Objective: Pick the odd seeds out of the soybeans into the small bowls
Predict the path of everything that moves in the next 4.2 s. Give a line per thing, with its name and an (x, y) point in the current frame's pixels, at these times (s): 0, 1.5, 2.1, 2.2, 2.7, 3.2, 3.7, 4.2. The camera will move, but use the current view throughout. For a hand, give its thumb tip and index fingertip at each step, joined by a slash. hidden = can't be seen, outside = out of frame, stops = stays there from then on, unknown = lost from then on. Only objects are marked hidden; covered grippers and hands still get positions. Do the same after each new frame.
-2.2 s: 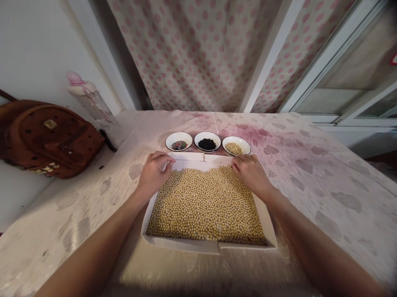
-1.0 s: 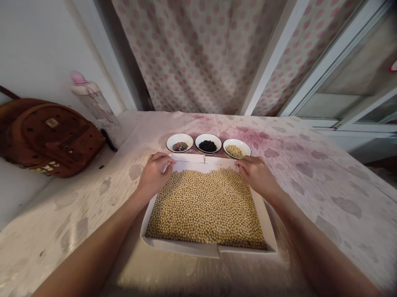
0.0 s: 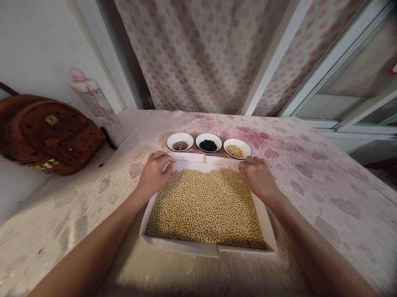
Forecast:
right hand: (243, 166)/(241, 171) (239, 167)/(236, 171) (247, 157)/(242, 156) (250, 157)/(244, 154) (238, 165)/(231, 165) (239, 166)/(235, 169) (238, 168)/(236, 173) (251, 156)/(246, 154)

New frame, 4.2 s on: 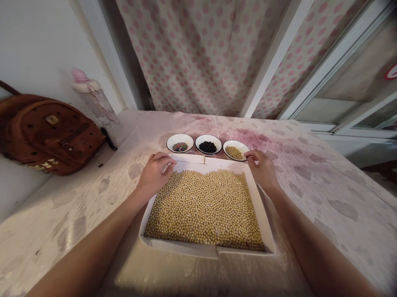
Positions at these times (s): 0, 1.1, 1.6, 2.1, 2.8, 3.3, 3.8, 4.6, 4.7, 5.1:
right hand: (251, 158)/(245, 156) (238, 168)/(236, 173) (240, 170)/(236, 174) (250, 159)/(245, 157) (240, 166)/(234, 166) (237, 167)/(231, 168) (238, 168)/(233, 171) (238, 168)/(235, 172) (240, 167)/(237, 172) (236, 167)/(235, 171)

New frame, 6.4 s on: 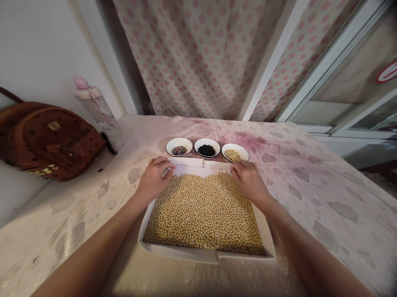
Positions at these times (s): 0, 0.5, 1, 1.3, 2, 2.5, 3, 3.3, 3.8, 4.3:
right hand: (236, 169)/(233, 171) (249, 161)/(243, 159) (243, 167)/(235, 167) (241, 168)/(237, 169) (235, 171)/(233, 173) (235, 169)/(232, 172) (247, 160)/(241, 159) (235, 170)/(225, 169) (235, 170)/(230, 173) (238, 171)/(232, 171)

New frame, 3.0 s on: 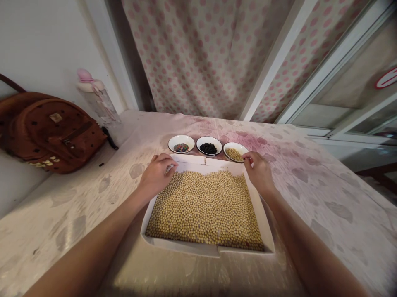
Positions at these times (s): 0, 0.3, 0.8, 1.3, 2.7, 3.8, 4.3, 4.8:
right hand: (248, 159)/(242, 158) (236, 169)/(226, 167) (235, 169)/(230, 171) (239, 170)/(233, 170) (236, 168)/(233, 171) (235, 168)/(227, 169) (237, 169)/(231, 171) (240, 170)/(233, 171)

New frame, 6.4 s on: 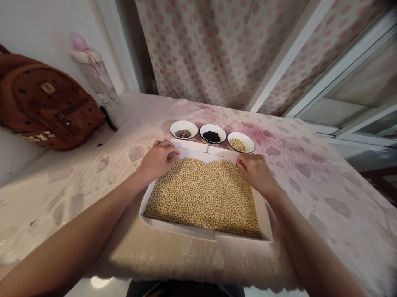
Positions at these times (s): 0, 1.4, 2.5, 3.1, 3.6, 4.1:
right hand: (240, 162)/(239, 167) (240, 160)/(237, 162) (241, 161)/(239, 165) (239, 160)/(237, 162) (242, 157)/(239, 159) (253, 150)/(248, 148)

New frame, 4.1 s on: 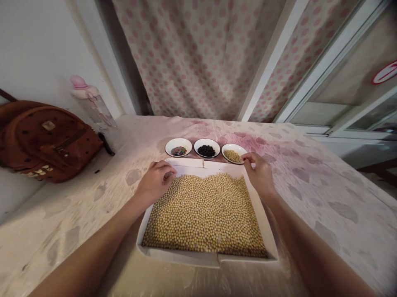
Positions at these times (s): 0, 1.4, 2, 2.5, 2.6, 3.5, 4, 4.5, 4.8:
left hand: (172, 174)/(176, 175) (172, 174)/(177, 175) (165, 171)/(176, 169) (163, 167)/(171, 161) stops
right hand: (247, 161)/(242, 159) (235, 172)/(232, 175) (248, 161)/(243, 158) (245, 168)/(251, 178) (244, 170)/(252, 179) (247, 161)/(248, 169) (247, 162)/(248, 168) (247, 162)/(248, 168) (244, 165)/(244, 169)

